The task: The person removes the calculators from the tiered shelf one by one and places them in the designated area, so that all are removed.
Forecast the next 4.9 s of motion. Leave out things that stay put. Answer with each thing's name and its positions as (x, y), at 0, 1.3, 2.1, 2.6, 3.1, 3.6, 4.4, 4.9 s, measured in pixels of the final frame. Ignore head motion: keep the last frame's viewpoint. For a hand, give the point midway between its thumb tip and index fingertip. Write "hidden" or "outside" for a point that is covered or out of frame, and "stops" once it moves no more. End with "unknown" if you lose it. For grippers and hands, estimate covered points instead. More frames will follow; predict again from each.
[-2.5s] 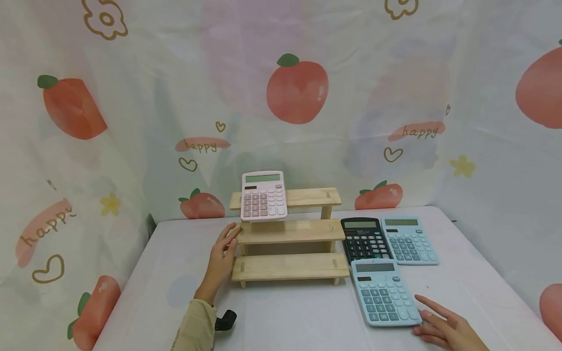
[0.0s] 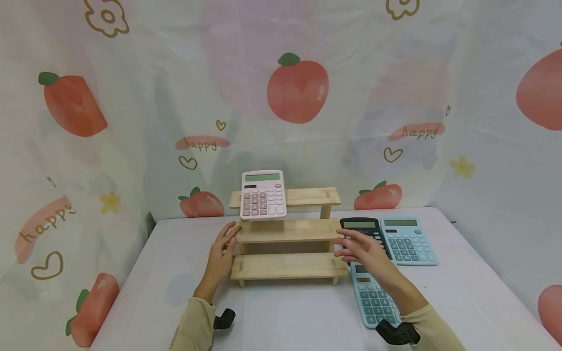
pink calculator: (263, 195) (263, 195) (263, 195) (264, 195) (264, 196) (272, 200) (286, 217) (302, 226)
right hand: (349, 234) (305, 213) (294, 205) (291, 205) (294, 204) (303, 210) (319, 228) (337, 237)

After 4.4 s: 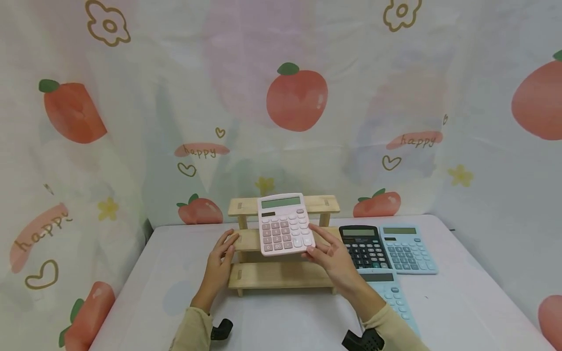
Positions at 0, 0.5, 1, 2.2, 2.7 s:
pink calculator: (285, 224) (301, 233) (317, 239) (367, 262) (392, 268)
right hand: (318, 235) (336, 244) (352, 251) (403, 277) (429, 283)

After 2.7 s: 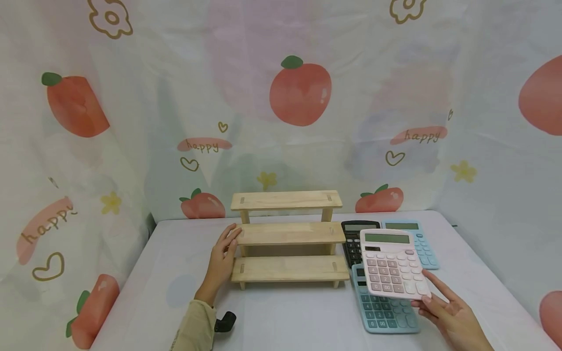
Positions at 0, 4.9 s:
pink calculator: (393, 263) (435, 297)
right hand: (431, 278) (472, 279)

